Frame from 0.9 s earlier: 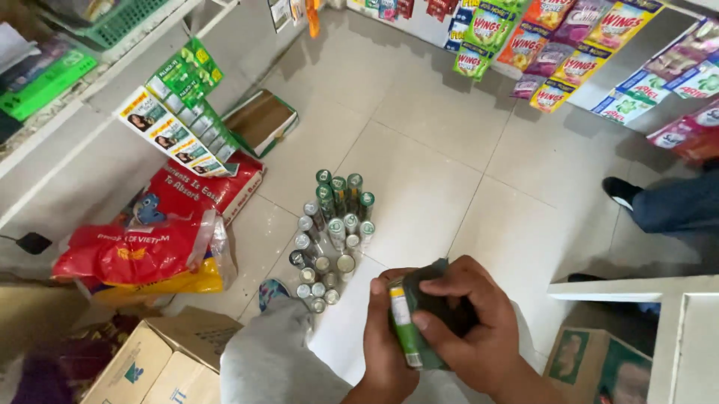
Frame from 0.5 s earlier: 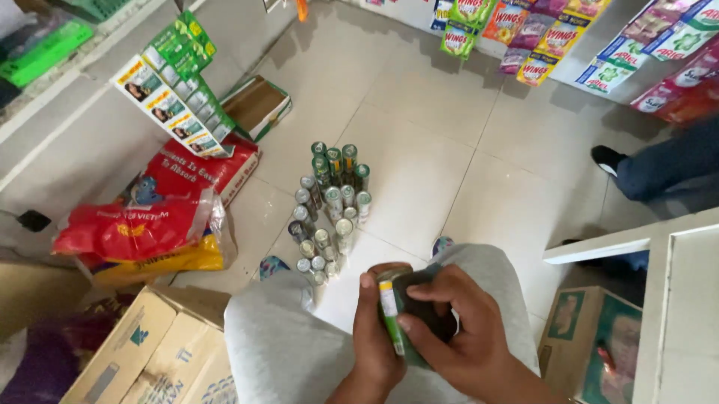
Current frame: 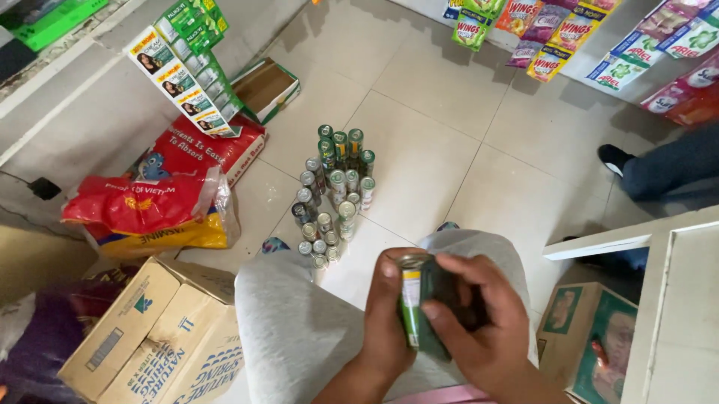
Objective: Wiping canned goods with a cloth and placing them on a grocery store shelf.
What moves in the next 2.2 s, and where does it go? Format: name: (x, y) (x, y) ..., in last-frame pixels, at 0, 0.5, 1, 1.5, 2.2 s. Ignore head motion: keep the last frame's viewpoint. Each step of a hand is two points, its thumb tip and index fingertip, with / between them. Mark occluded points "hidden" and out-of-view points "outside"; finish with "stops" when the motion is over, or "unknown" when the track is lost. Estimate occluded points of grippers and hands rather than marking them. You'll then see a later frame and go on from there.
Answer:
green labeled can: (416, 303) (437, 313) (439, 311) (426, 304) (435, 305)
dark green cloth: (440, 296) (457, 282) (458, 285) (452, 298) (454, 290)
left hand: (387, 263)/(422, 260) (406, 270)/(434, 271) (408, 259)/(440, 263) (395, 266)/(442, 259) (395, 268)/(431, 266)
right hand: (430, 307)/(447, 258) (443, 290)/(461, 247) (444, 284)/(457, 249) (440, 314)/(471, 269) (441, 290)/(460, 278)

